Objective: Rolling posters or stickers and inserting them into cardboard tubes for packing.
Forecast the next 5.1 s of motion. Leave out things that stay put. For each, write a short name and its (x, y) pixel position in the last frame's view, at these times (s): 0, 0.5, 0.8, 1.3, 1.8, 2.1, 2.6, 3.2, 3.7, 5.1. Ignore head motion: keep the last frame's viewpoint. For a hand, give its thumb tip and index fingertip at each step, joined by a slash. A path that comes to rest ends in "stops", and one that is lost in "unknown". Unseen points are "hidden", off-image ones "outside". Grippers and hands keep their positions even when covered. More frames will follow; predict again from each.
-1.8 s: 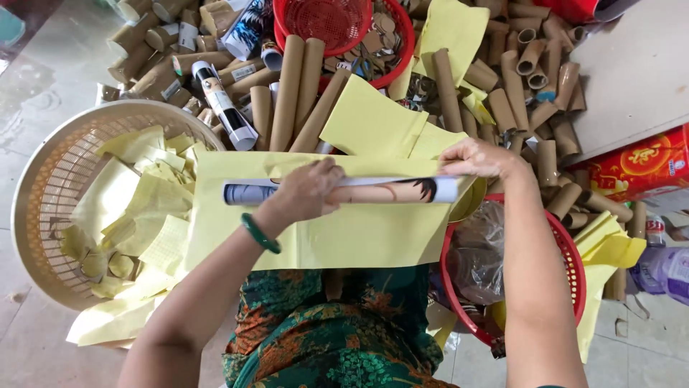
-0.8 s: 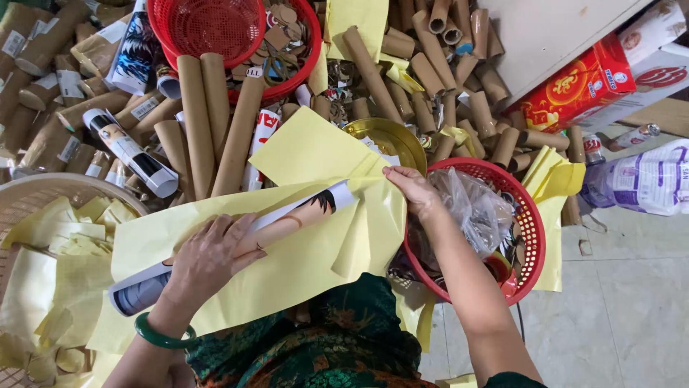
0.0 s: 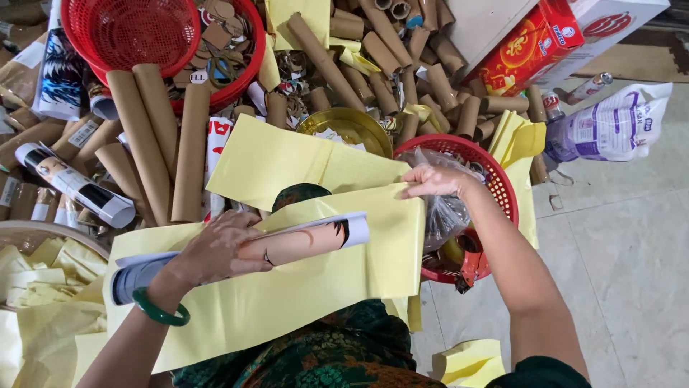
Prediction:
rolled anime character poster: (242, 255) (228, 276) (214, 271) (237, 267) (240, 264) (244, 263) (244, 267) (261, 279) (238, 268) (232, 284)
long yellow backing paper sheet: (264, 289) (259, 299) (239, 301) (248, 297) (250, 294) (251, 291) (258, 294) (246, 255) (226, 249) (244, 239)
curled yellow backing paper piece: (296, 167) (325, 166) (345, 178) (428, 190) (421, 192) (425, 192) (376, 199) stops
left hand: (265, 272)/(265, 234) (252, 281)/(237, 250) (241, 272)/(220, 242) (266, 273)/(254, 239) (267, 278)/(258, 237) (274, 277)/(258, 229) (275, 281)/(266, 234) (285, 286)/(275, 249) (261, 273)/(248, 235) (251, 290)/(246, 249)
right hand: (402, 204)/(401, 201) (381, 198)/(380, 207) (415, 223)/(404, 211) (421, 195)/(415, 193) (392, 180)/(387, 179) (392, 189)/(374, 179) (323, 230)/(315, 197) (307, 240)/(290, 206) (280, 189)/(285, 182) (349, 253)/(346, 245)

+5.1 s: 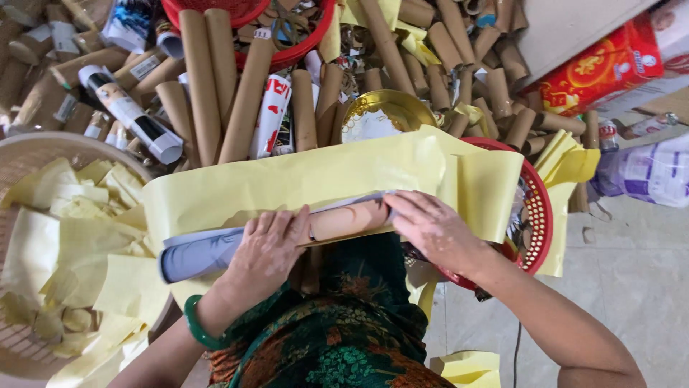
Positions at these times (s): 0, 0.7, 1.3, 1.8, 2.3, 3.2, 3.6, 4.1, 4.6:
rolled anime character poster: (282, 234) (316, 225) (306, 210) (311, 212) (292, 214) (286, 205) hidden hidden hidden
long yellow backing paper sheet: (301, 194) (319, 186) (320, 177) (311, 180) (288, 179) (295, 190) (292, 195) (296, 203) (289, 214)
left hand: (298, 245)/(302, 204) (256, 267)/(273, 213) (143, 245)/(155, 231) (178, 186)/(186, 176) (297, 242)/(283, 191) (288, 236)/(295, 198) (291, 222)/(294, 189) (224, 245)/(198, 208) (248, 255)/(246, 208)
right hand: (400, 231)/(400, 222) (389, 224)/(384, 216) (382, 219)/(380, 212) (384, 218)/(379, 213) (368, 210)/(363, 204) (346, 196)/(347, 191) (325, 221)/(327, 194) (345, 225)/(335, 190) (369, 218)/(374, 188)

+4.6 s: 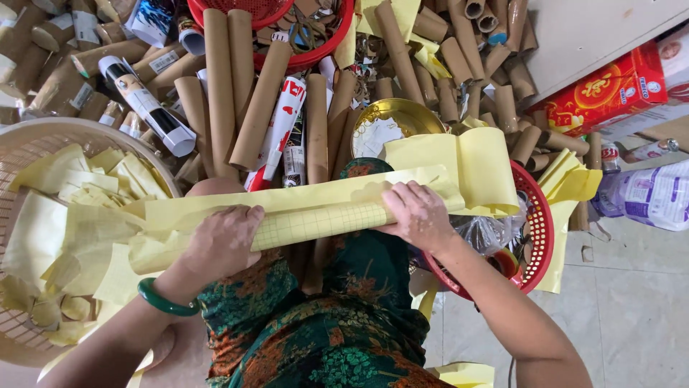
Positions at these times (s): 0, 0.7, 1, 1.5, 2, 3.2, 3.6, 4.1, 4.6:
long yellow backing paper sheet: (301, 216) (296, 199) (253, 108) (255, 89) (247, 86) (244, 85) (228, 107) (210, 69) (233, 81)
left hand: (258, 253)/(260, 206) (323, 213)/(324, 207) (287, 99)/(286, 97) (280, 92)/(273, 78) (275, 96)/(268, 88) (257, 75)/(260, 67) (174, 51)/(189, 62) (201, 49)/(213, 61) (238, 63)/(246, 72)
right hand: (380, 225)/(388, 196) (358, 216)/(348, 176) (319, 175)/(313, 121) (299, 177)/(285, 152) (278, 183)/(272, 144) (272, 155)/(262, 150) (320, 138)/(289, 126) (334, 122)/(325, 110) (347, 146)/(350, 121)

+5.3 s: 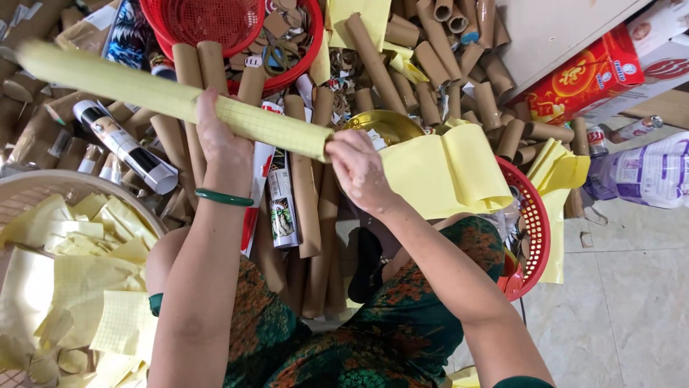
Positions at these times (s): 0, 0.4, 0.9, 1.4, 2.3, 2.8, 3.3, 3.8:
long yellow backing paper sheet: (183, 102) (137, 108) (150, 94) (248, 67) (383, 84) (414, 96) (406, 143) (382, 186)
cardboard tube with white label: (304, 178) (303, 175) (326, 139) (393, 183) (399, 202) (395, 205) (400, 203) (390, 210)
left hand: (209, 89)/(215, 94) (177, 96)/(163, 96) (164, 77)/(173, 81) (271, 61)/(277, 60) (412, 142)/(409, 115) (404, 189)/(400, 158) (411, 195)/(408, 155) (402, 214)/(400, 174)
right hand: (330, 153)/(327, 150) (304, 187)/(324, 168) (329, 189)/(330, 153) (366, 201)/(369, 165) (362, 214)/(371, 177) (366, 209)/(378, 179) (366, 209)/(379, 177) (362, 222)/(373, 191)

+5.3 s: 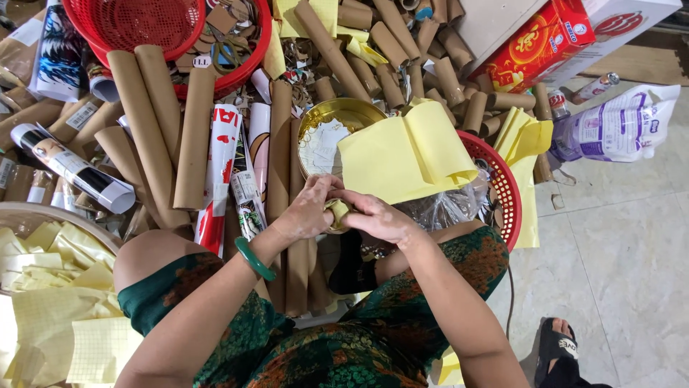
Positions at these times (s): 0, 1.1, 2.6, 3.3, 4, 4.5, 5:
long yellow backing paper sheet: (337, 212) (336, 215) (335, 214) (247, 204) (293, 186) stops
cardboard tube with white label: (337, 224) (336, 226) (336, 226) (283, 224) (367, 190) stops
left hand: (331, 213)/(337, 184) (328, 213)/(338, 187) (329, 211)/(337, 188) (246, 195)/(277, 168) (296, 180)/(306, 178) stops
right hand: (345, 221)/(328, 196) (341, 213)/(330, 200) (339, 213)/(330, 198) (266, 258)/(285, 192) (339, 203)/(332, 168) stops

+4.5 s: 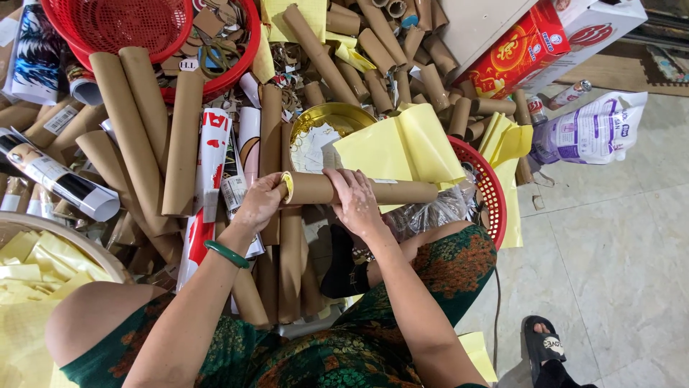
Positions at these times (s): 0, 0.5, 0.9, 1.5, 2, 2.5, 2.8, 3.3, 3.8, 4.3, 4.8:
long yellow backing paper sheet: (286, 188) (286, 187) (286, 187) (286, 188) (286, 189) (276, 189) (232, 185) (183, 225) (215, 180) (233, 156) hidden
cardboard tube with white label: (361, 191) (360, 190) (361, 191) (361, 191) (361, 192) (361, 197) (335, 185) (89, 179) (52, 239) (146, 238) (254, 184)
left hand: (290, 182)/(299, 179) (290, 181)/(298, 178) (290, 182)/(298, 179) (289, 182)/(299, 179) (289, 184)/(298, 179) (281, 182)/(289, 177) (235, 175)/(252, 163) (140, 239)/(105, 203) (203, 217)/(174, 198) (181, 215)/(169, 199) (261, 229)/(230, 202)
right hand: (334, 205)/(326, 169) (336, 206)/(326, 168) (336, 206)/(326, 169) (335, 206)/(325, 169) (335, 207)/(324, 169) (328, 208)/(317, 172) (295, 205)/(279, 160) (139, 194)/(116, 160) (136, 239)/(127, 225) (202, 202)/(197, 187) (279, 139)/(255, 147)

